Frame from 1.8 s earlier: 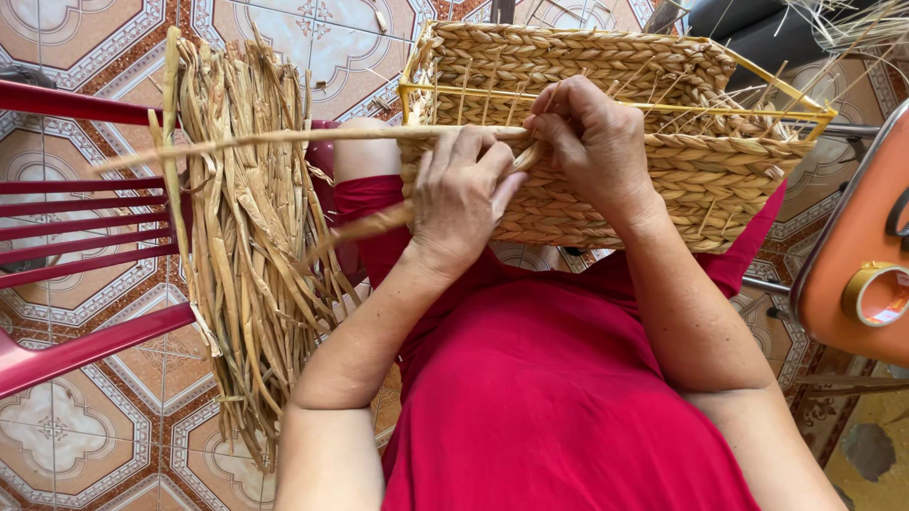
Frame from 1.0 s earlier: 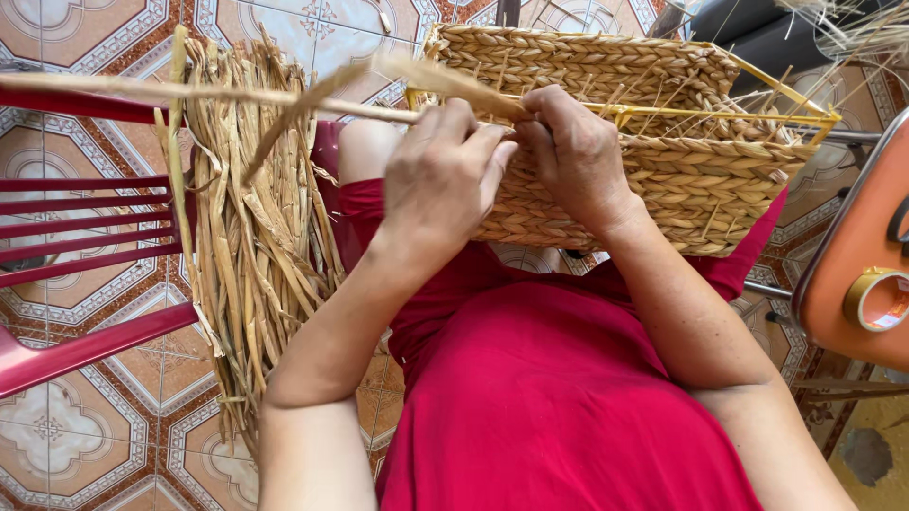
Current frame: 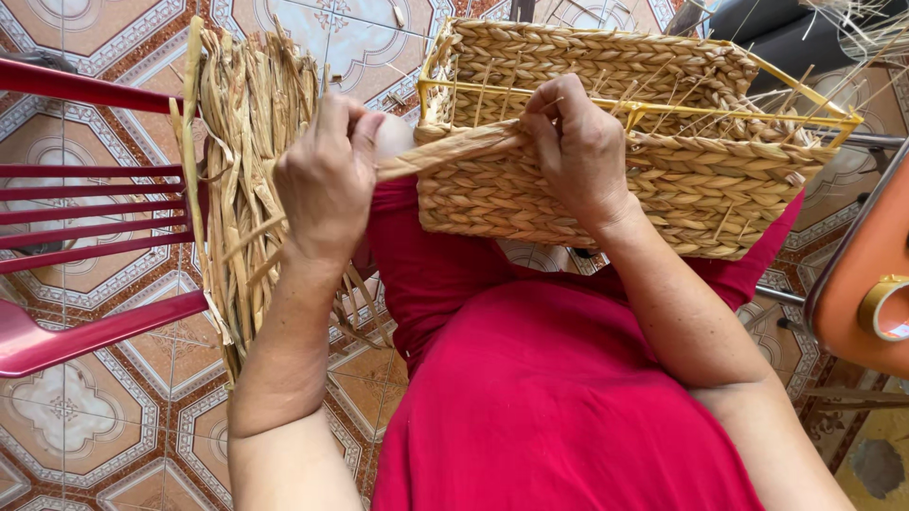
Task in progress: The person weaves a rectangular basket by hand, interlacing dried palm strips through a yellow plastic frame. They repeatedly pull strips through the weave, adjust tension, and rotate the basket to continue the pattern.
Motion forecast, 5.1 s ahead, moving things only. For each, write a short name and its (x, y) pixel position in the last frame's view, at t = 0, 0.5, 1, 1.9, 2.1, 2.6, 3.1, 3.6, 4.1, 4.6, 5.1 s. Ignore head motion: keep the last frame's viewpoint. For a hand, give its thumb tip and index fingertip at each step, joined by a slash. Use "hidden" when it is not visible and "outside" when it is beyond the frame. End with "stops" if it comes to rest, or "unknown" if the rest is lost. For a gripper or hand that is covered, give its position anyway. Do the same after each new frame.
pale narrow dried palm strip: (384, 168) (386, 176) (323, 169) (436, 58) (307, 136) (336, 144) (253, 91) (304, 94) (278, 162) (285, 221) (279, 143)
tan wide dried palm strip: (391, 170) (357, 190) (395, 210) (347, 225) (333, 230) (358, 214) (281, 45) (393, 26) (312, 98) (275, 167) (312, 102)
left hand: (391, 125)/(368, 133) (508, 141)/(503, 142) (287, 174)/(284, 157) (465, 148)/(449, 94) (438, 136)/(424, 124) (469, 176)/(455, 150) (431, 109)/(417, 96) (501, 120)/(483, 109) (490, 139)/(479, 117) (431, 151)/(416, 105) (420, 137)/(422, 119)
right hand: (529, 108)/(540, 103) (548, 123)/(547, 113) (494, 142)/(497, 126) (504, 112)/(503, 115) (516, 120)/(514, 113) (545, 72)/(553, 81) (492, 106)/(500, 99) (511, 106)/(510, 99) (491, 97)/(487, 95) (497, 89)/(502, 88) (484, 111)/(503, 79)

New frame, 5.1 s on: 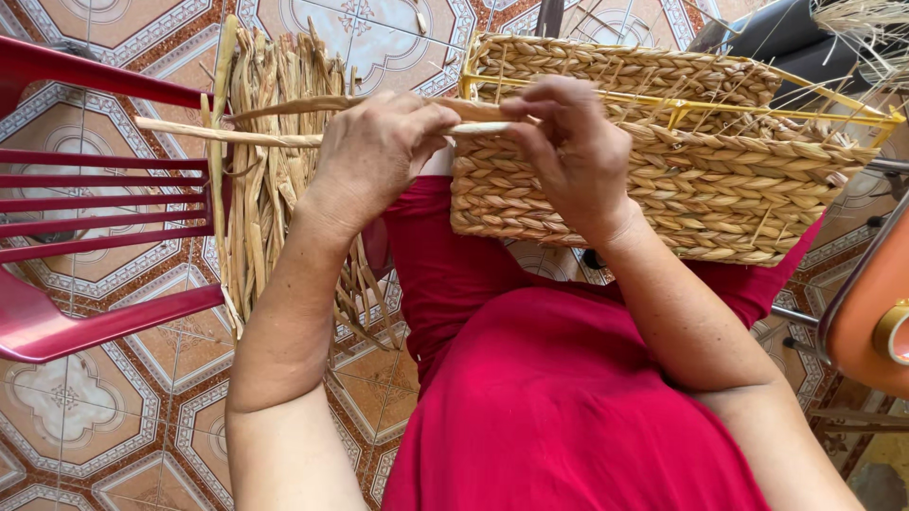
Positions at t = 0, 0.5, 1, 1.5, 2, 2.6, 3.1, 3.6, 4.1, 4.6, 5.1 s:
pale narrow dried palm strip: (305, 141) (413, 52) (348, 80) (317, 112) (412, 113) (420, 175) (421, 176) (433, 195) (433, 195) (433, 195) (407, 214)
tan wide dried palm strip: (341, 102) (325, 115) (336, 118) (322, 162) (242, 58) (411, 45) (450, 35) (537, 169) (517, 117) (301, 113) (324, 99)
left hand: (443, 141)/(446, 123) (481, 113)/(471, 107) (469, 125)/(464, 97) (463, 157)/(457, 111) (412, 118)/(395, 107) (447, 109)/(454, 106) (464, 106)/(481, 91) (417, 96)/(427, 82) (374, 87)/(394, 81) (183, 100)/(200, 86) (346, 126)/(359, 124)
right hand: (510, 119)/(531, 88) (504, 108)/(511, 100) (493, 105)/(492, 108) (504, 103)/(504, 83) (472, 113)/(479, 100) (490, 116)/(479, 92) (484, 137)/(475, 107) (627, 136)/(610, 130) (655, 155)/(644, 156) (613, 144)/(619, 131) (479, 90)/(481, 77)

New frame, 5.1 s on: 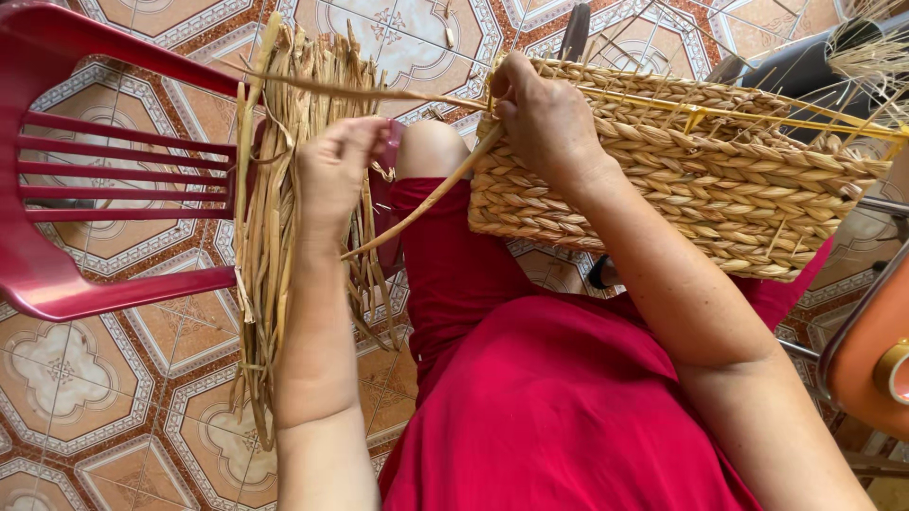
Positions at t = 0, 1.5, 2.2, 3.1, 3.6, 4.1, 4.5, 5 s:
woven rectangular basket with yellow frame: (668, 168) (680, 171) (653, 230) (657, 281) (657, 272) (659, 272) (654, 272) (649, 262)
pale narrow dried palm strip: (426, 203) hidden (672, 345) (731, 414) outside (846, 407) (715, 381) (720, 394)
tan wide dried palm strip: (355, 92) (338, 123) (644, 339) (690, 369) (735, 374) (717, 377) (703, 379) (650, 375)
left hand: (374, 118)/(386, 119) (485, 121)/(476, 127) (494, 143)/(491, 86) (670, 356)/(690, 348) (788, 357)/(782, 319) (753, 375)/(769, 363) (728, 370)/(772, 339) (631, 319)/(643, 308)
right hand: (502, 97)/(505, 85) (487, 118)/(509, 111) (854, 315)/(882, 340) (786, 340)/(809, 341) (809, 345)/(815, 344) (802, 339)/(806, 335) (769, 340)/(773, 333) (782, 329)/(789, 336)

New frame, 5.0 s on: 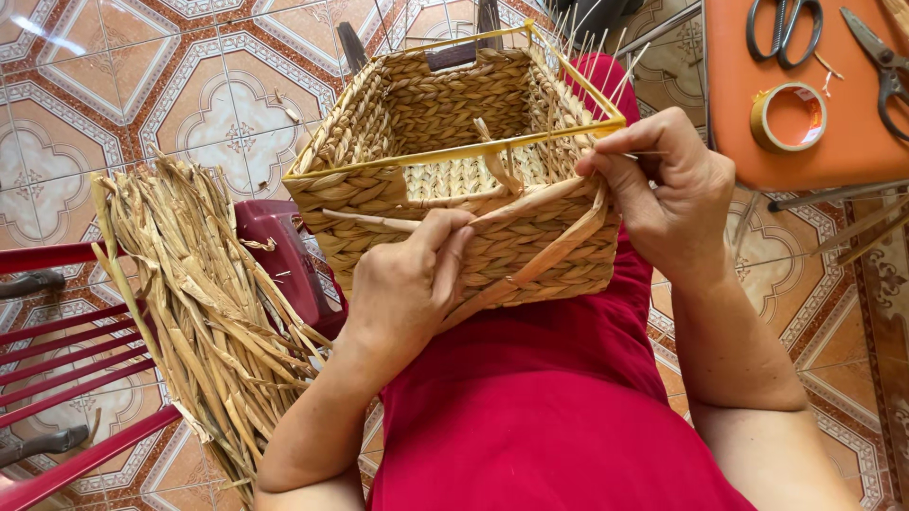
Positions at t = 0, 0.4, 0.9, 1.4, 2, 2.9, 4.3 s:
pale narrow dried palm strip: (469, 223) (453, 213) (484, 203) (433, 206) (371, 210) (446, 106) (482, 85)
tan wide dried palm strip: (533, 267) (591, 196) (413, 195) (538, 58) (514, 251) (331, 247) hidden
left hand: (467, 225)/(465, 209) (544, 227)/(567, 160) (496, 265)/(459, 227) (562, 178)/(557, 168) (471, 222)/(456, 215) (520, 214)/(510, 179) (543, 187)/(534, 159)
right hand: (600, 151)/(610, 153) (659, 136)/(668, 97) (568, 166)/(569, 152) (593, 157)/(589, 142) (567, 162)/(576, 158) (557, 163)/(563, 149) (570, 178)/(575, 164)

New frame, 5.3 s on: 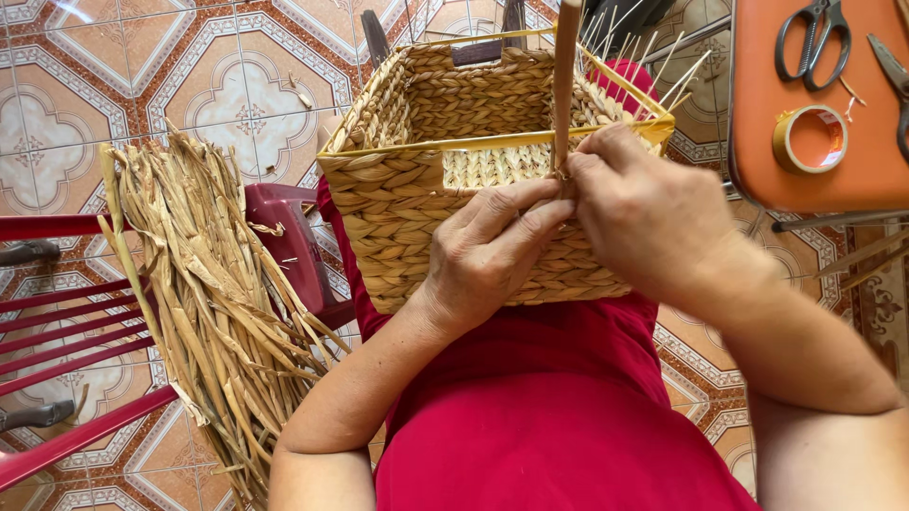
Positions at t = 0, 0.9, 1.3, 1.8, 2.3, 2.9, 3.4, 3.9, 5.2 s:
pale narrow dried palm strip: (564, 78) (528, 106) (589, 148) (600, 171) (572, 147) (515, 117) (459, 136) (426, 98) (679, 194)
tan wide dried palm strip: hidden hidden hidden hidden hidden hidden hidden (502, 253) (423, 369)
left hand: (550, 220)/(568, 201) (558, 236)/(572, 214) (552, 243)/(576, 221) (555, 236)/(577, 213) (550, 234)/(571, 212) (551, 230)/(567, 209) (561, 234)/(560, 206) (515, 178)/(491, 181) (559, 203)/(534, 169)
right hand: (589, 189)/(583, 165) (574, 181)/(561, 196) (557, 189)/(547, 200) (565, 174)/(560, 181) (504, 175)/(510, 177) (482, 140)/(494, 154) (421, 155)/(459, 166) (446, 46)/(434, 13) (604, 187)/(601, 180)

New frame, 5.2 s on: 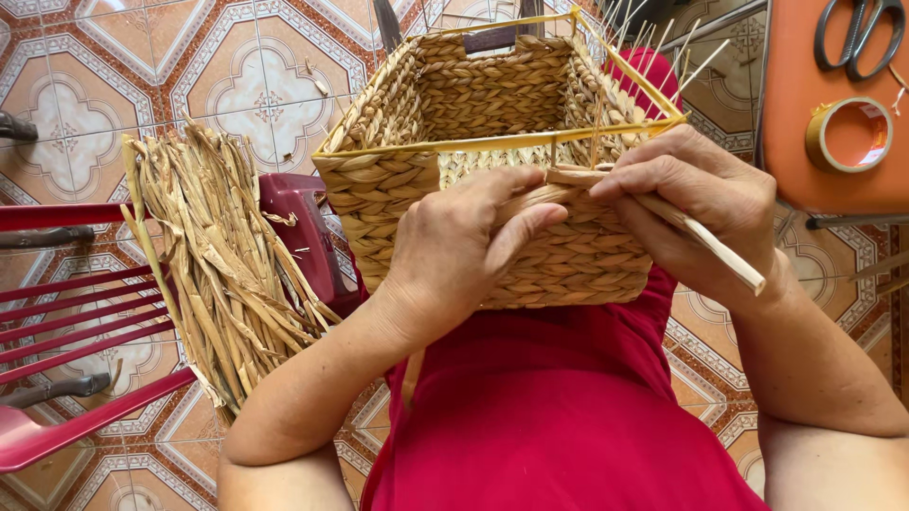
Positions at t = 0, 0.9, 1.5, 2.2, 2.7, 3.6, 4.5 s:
pale narrow dried palm strip: (668, 216) (659, 221) (638, 246) (638, 246) (638, 246) (638, 246) (648, 247)
tan wide dried palm strip: (415, 372) (348, 182) (364, 194) (421, 202) (407, 197) (530, 123) (655, 190)
left hand: (559, 208)/(536, 171) (530, 148)/(505, 149) (548, 139)/(511, 144) (576, 167)/(565, 163) (536, 183)/(546, 167) (536, 164)/(524, 131) (574, 176)/(583, 149)
right hand: (610, 189)/(605, 183) (661, 224)/(632, 205) (585, 148)/(547, 141) (642, 122)/(601, 123) (588, 178)/(564, 158) (528, 91)/(520, 81) (726, 216)/(739, 193)

